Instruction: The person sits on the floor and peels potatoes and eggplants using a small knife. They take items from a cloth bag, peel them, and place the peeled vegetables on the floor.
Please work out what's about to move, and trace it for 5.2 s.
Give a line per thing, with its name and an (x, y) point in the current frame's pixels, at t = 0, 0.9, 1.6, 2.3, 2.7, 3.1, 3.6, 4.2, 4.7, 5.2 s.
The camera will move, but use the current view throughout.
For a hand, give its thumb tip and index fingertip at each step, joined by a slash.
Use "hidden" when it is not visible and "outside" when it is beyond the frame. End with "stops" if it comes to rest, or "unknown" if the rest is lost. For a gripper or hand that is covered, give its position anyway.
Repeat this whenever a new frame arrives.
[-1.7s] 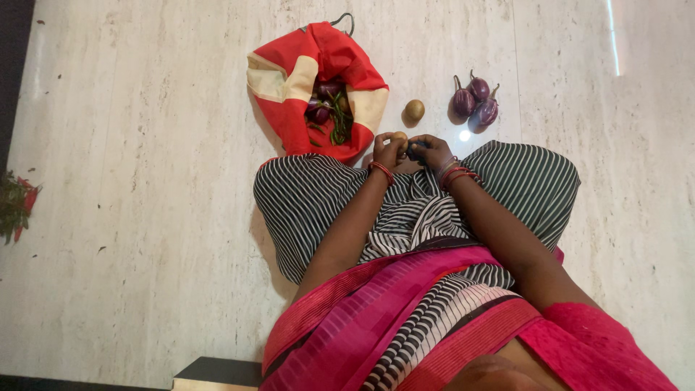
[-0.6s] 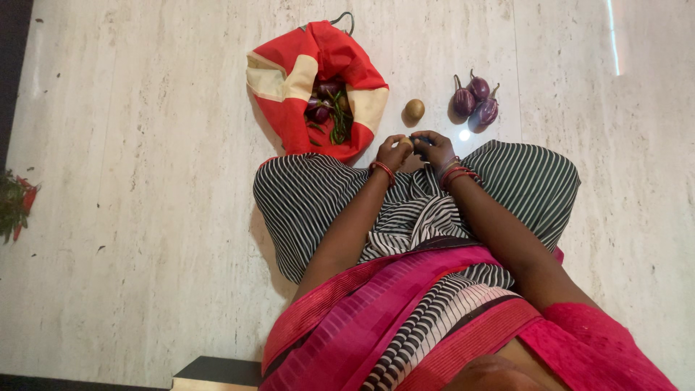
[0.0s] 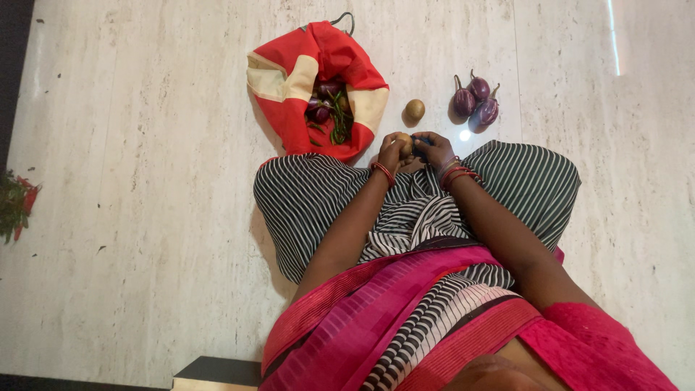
left hand: (403, 140)/(401, 134) (412, 141)/(392, 137) (411, 141)/(407, 136) (409, 138)/(402, 137) (409, 138)/(400, 138) (410, 139)/(399, 139) (411, 141)/(400, 139) (414, 145)/(404, 137) (403, 135)/(383, 135) (404, 137)/(386, 138)

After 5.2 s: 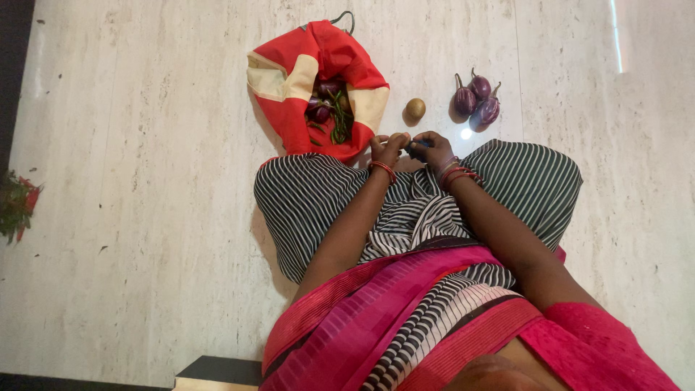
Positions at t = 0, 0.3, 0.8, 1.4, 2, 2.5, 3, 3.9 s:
small brown potato: (399, 140) (412, 152) (393, 137) (408, 146) (392, 142) (408, 144) (394, 137) (401, 143)
left hand: (405, 136)/(387, 138) (421, 147)/(408, 138) (400, 128)/(387, 136) (410, 141)/(401, 138) (401, 140)/(382, 128) (411, 139)/(397, 136) (398, 130)/(385, 135) (408, 142)/(393, 129)

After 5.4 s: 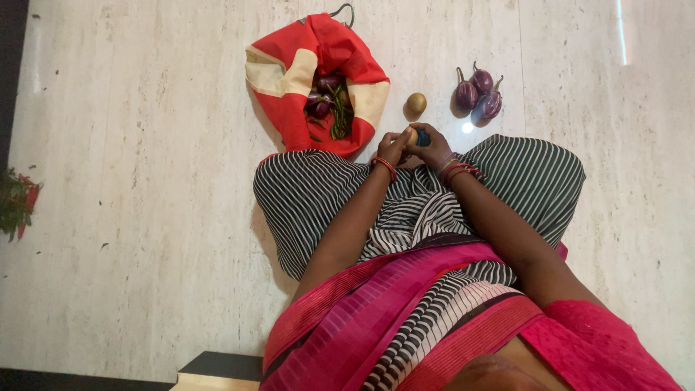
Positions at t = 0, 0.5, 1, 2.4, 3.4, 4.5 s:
small brown potato: (412, 136) (420, 127) (418, 123) stops
small blue knife: (422, 137) (429, 127) (426, 125) (435, 126) (431, 126) (421, 134)
left hand: (408, 130)/(403, 137) (406, 130)/(404, 133) (413, 133)/(410, 131) (378, 134)/(365, 111) (374, 136)/(354, 120) (405, 127)/(398, 116)
right hand: (405, 149)/(411, 128) (411, 137)/(424, 115) (423, 132)/(425, 114) (438, 132)/(436, 114) (430, 130)/(430, 120) (414, 142)/(414, 130)

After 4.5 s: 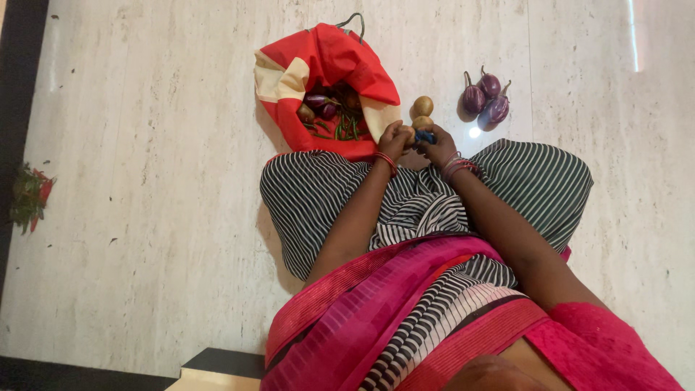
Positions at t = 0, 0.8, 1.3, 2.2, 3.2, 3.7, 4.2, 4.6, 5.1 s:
left hand: (410, 129)/(403, 118) (411, 135)/(405, 119) (411, 130)/(401, 117) (408, 135)/(389, 124) (405, 123)/(388, 123) (414, 135)/(404, 131) (408, 132)/(395, 128) (414, 137)/(394, 133) (419, 131)/(403, 118)
right hand: (418, 144)/(419, 132) (419, 147)/(416, 135) (419, 145)/(418, 137) (416, 142)/(415, 138) (411, 152)/(410, 143) (424, 137)/(428, 129) (413, 146)/(414, 140) (420, 142)/(422, 135) (427, 132)/(425, 123)

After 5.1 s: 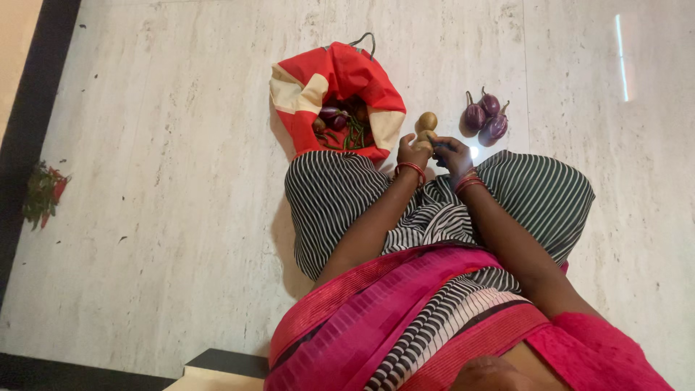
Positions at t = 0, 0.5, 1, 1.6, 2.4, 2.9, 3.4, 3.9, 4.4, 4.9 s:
small brown potato: (422, 147) (409, 143) (423, 161) (410, 147) (412, 151) (416, 148) (424, 164) (410, 149) (417, 154) (432, 150)
small blue knife: (441, 146) (422, 157) (440, 150) (425, 158) (432, 153) (431, 156) (438, 149) (425, 162) (435, 154) (444, 152)
left hand: (429, 148)/(413, 134) (412, 136)/(405, 127) (430, 160)/(422, 145) (417, 145)/(400, 142) (422, 147)/(406, 142) (420, 143)/(402, 142) (434, 168)/(423, 152) (418, 148)/(400, 144) (424, 152)/(411, 147) (433, 151)/(427, 138)
right hand: (436, 148)/(435, 140) (421, 156)/(419, 150) (432, 148)/(433, 143) (420, 164)/(420, 154) (427, 159)/(427, 147) (424, 159)/(426, 149) (431, 154)/(434, 145) (420, 167)/(420, 159) (429, 155)/(431, 149) (431, 152)/(433, 148)

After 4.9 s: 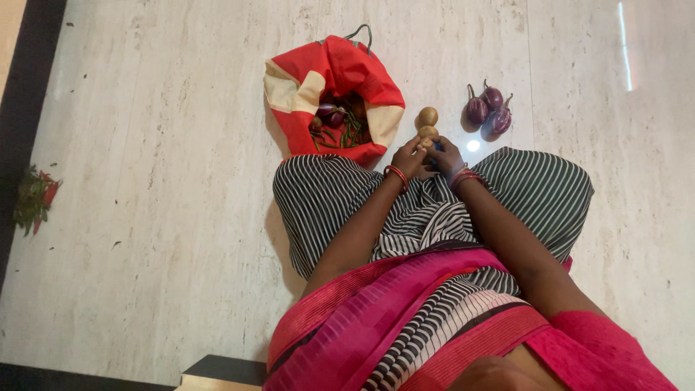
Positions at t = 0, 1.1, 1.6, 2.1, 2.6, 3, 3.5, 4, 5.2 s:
small brown potato: (426, 144) (433, 147) (432, 149) (452, 126) (449, 136) stops
small blue knife: (438, 147) (443, 148) (442, 148) (463, 129) (464, 132) (425, 152) hidden hidden hidden
left hand: (426, 146)/(420, 133) outside/(470, 301) outside/(491, 300) (333, 139)/(316, 106) (339, 111)/(336, 104) (415, 157)/(414, 152) (390, 147)/(385, 142) (352, 125)/(347, 119) (366, 151)/(364, 147)
right hand: (425, 146)/(427, 142) (424, 147)/(433, 145) (423, 151)/(432, 146) (444, 126)/(457, 123) (456, 128)/(469, 118) (424, 154)/(424, 147) (422, 181)/(424, 179) (421, 182)/(420, 165) (421, 174)/(419, 166)

